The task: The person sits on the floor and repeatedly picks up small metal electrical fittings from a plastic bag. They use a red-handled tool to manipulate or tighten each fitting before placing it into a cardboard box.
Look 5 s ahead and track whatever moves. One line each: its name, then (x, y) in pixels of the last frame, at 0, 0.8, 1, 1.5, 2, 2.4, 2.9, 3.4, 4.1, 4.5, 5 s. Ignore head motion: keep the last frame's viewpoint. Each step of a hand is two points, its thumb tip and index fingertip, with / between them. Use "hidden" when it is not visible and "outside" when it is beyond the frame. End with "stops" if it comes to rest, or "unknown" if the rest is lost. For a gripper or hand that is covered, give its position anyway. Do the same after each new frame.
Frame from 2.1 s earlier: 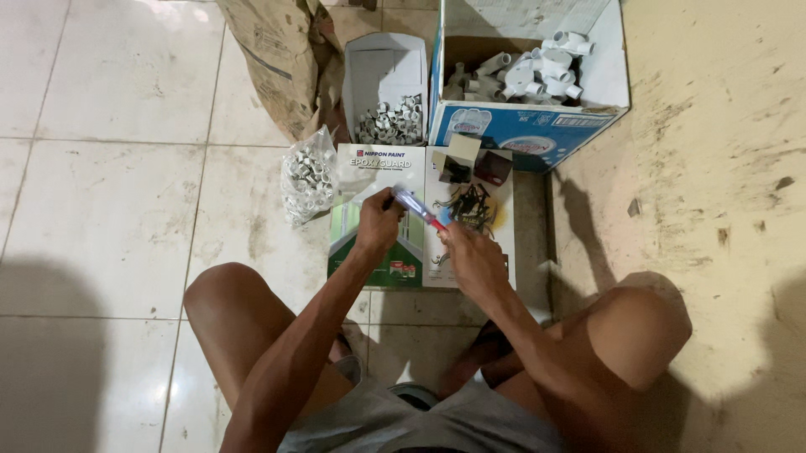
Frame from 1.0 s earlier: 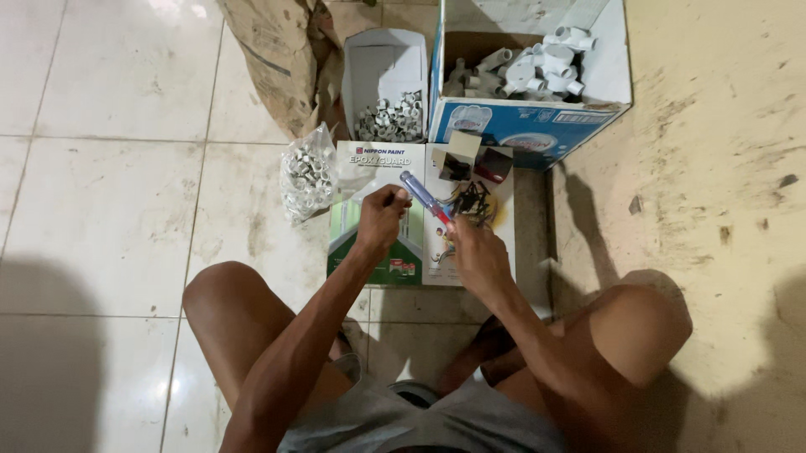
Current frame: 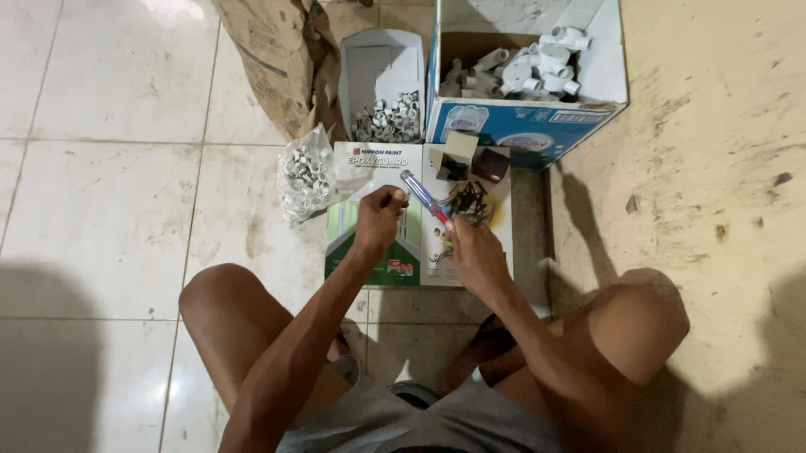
screwdriver with blue and red handle: (427, 199) (435, 229) (432, 229) stops
small white cable clip: (398, 195) (396, 179) (396, 180) (410, 194) (417, 217) hidden hidden hidden hidden hidden hidden
left hand: (401, 191)/(408, 199) (391, 175)/(394, 183) (392, 177)/(393, 184) (403, 189)/(407, 199) (412, 205)/(413, 215) (386, 204)/(390, 210) (310, 170)/(314, 167) (311, 190)/(308, 185) (315, 198)/(312, 193) stops
right hand: (446, 230)/(451, 238) (456, 245)/(457, 238) (462, 248)/(462, 239) (449, 217)/(452, 221) (424, 212)/(426, 210) (427, 210)/(431, 213) (433, 200)/(439, 199) (460, 208)/(464, 208) (461, 214)/(461, 210) (479, 218)/(477, 213) (466, 209)/(463, 196)

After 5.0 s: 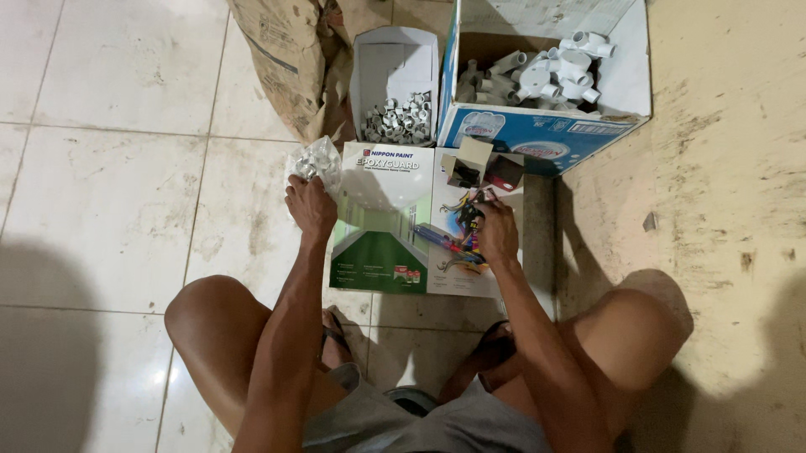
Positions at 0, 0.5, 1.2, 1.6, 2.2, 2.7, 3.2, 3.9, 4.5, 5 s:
screwdriver with blue and red handle: (437, 237) (437, 237) (437, 237) (437, 237) (437, 237) (437, 237) (437, 237) (442, 238) (446, 239) (449, 197)
small white cable clip: hidden hidden (421, 206) (433, 211) (445, 215) (443, 218) (440, 222) (443, 217) (432, 209) (422, 209)
small dark nail: hidden hidden (460, 216) (458, 212) (454, 214) (448, 217) hidden hidden (435, 203) (426, 201)
left hand: (323, 194)/(321, 192) (317, 186)/(315, 182) (424, 211)/(415, 204) (438, 216)/(435, 215) (446, 221)/(449, 221) (447, 221)/(449, 221) (444, 220)/(447, 224) (445, 215)/(451, 224) (433, 208)/(435, 216) (422, 204)/(425, 208)
right hand: (477, 215)/(475, 202) (471, 211)/(471, 204) (465, 218)/(461, 211) (467, 211)/(473, 202) (466, 209)/(469, 204) (454, 219)/(450, 216) (448, 221)/(445, 214) (445, 217)/(457, 216) (472, 256)/(473, 256) (469, 234)/(465, 234)

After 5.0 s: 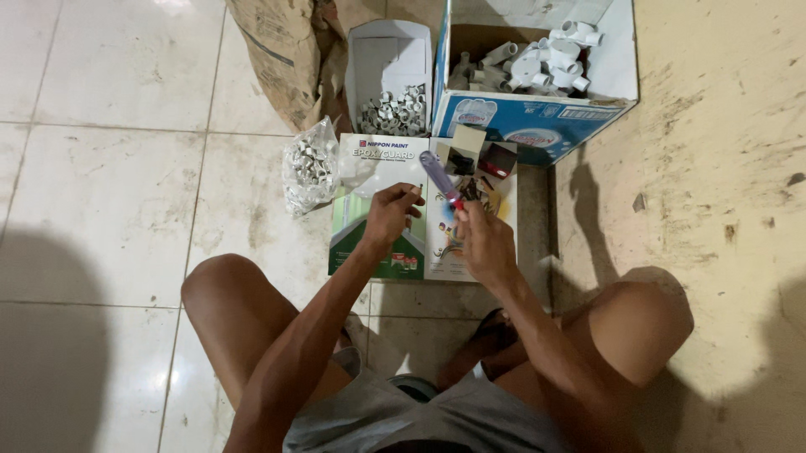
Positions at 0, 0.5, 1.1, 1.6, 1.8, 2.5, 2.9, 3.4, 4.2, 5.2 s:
screwdriver with blue and red handle: (443, 181) (444, 175) (447, 177) (440, 179) (438, 187) (450, 181) (439, 183) (433, 191) (458, 174) (443, 221)
small white cable clip: (417, 195) (414, 191) (419, 194) (418, 193) (417, 195) (419, 191) (417, 191) (415, 188) (414, 172) (429, 185)
left hand: (417, 190)/(420, 194) (413, 186)/(417, 194) (419, 188)/(424, 196) (417, 191)/(419, 197) (417, 191)/(419, 196) (418, 191)/(419, 199) (420, 190)/(422, 196) (417, 190)/(419, 198) (409, 168)/(415, 179) (424, 193)/(435, 191)
right hand: (463, 216)/(459, 217) (467, 218)/(462, 217) (466, 216)/(463, 217) (464, 219)/(459, 219) (457, 233)/(463, 218) (465, 218)/(460, 221) (463, 222)/(459, 224) (449, 241)/(458, 227) (477, 203)/(469, 217) (458, 225)/(462, 226)

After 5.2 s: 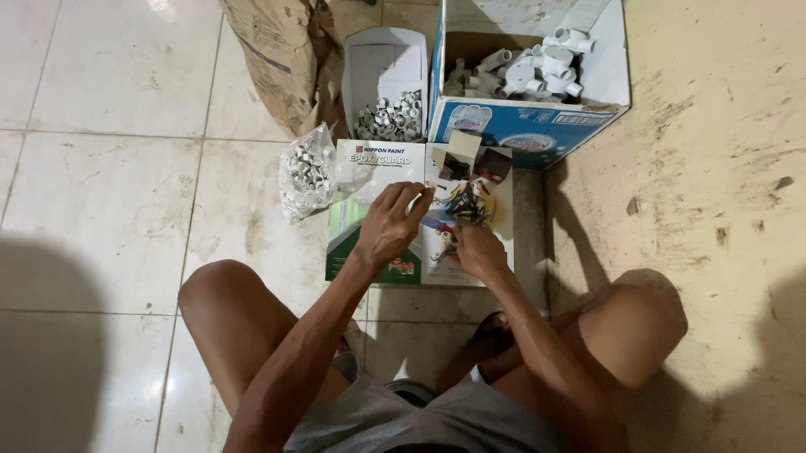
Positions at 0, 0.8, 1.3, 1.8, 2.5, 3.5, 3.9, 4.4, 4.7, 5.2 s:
screwdriver with blue and red handle: (440, 225) (423, 237) stops
small white cable clip: (424, 189) (437, 222) hidden hidden hidden hidden hidden hidden hidden hidden
small white cable clip: hidden hidden hidden hidden hidden (319, 172) (376, 210) (378, 217) stops
left hand: (420, 197)/(431, 195) (431, 220)/(432, 217) (415, 209)/(407, 201) (341, 193)/(342, 193) (315, 189)/(312, 185) (321, 163)/(317, 164) (382, 210)/(381, 202) (381, 224)/(382, 210) (382, 221)/(383, 208) (359, 195)/(358, 185)
right hand: (454, 229)/(458, 229) (446, 219)/(447, 213) (435, 216)/(443, 215) (415, 199)/(420, 193) (439, 230)/(443, 221) (439, 229)/(437, 217) (443, 236)/(443, 224) stops

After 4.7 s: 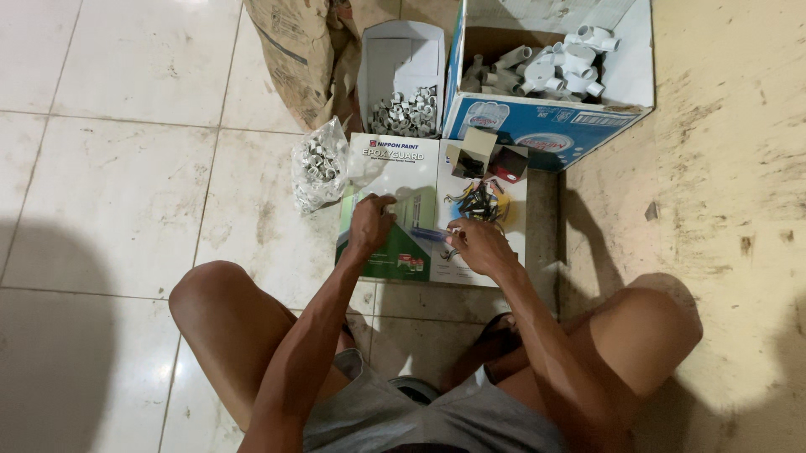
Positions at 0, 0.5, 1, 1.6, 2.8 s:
left hand: (393, 217)/(395, 204) (371, 190)/(371, 180) (349, 181)/(330, 159) (339, 177)/(335, 167) (336, 171)/(337, 159)
right hand: (453, 237)/(450, 227) (451, 237)/(451, 227) (449, 236)/(448, 225) (432, 236)/(431, 221) (455, 234)/(454, 216)

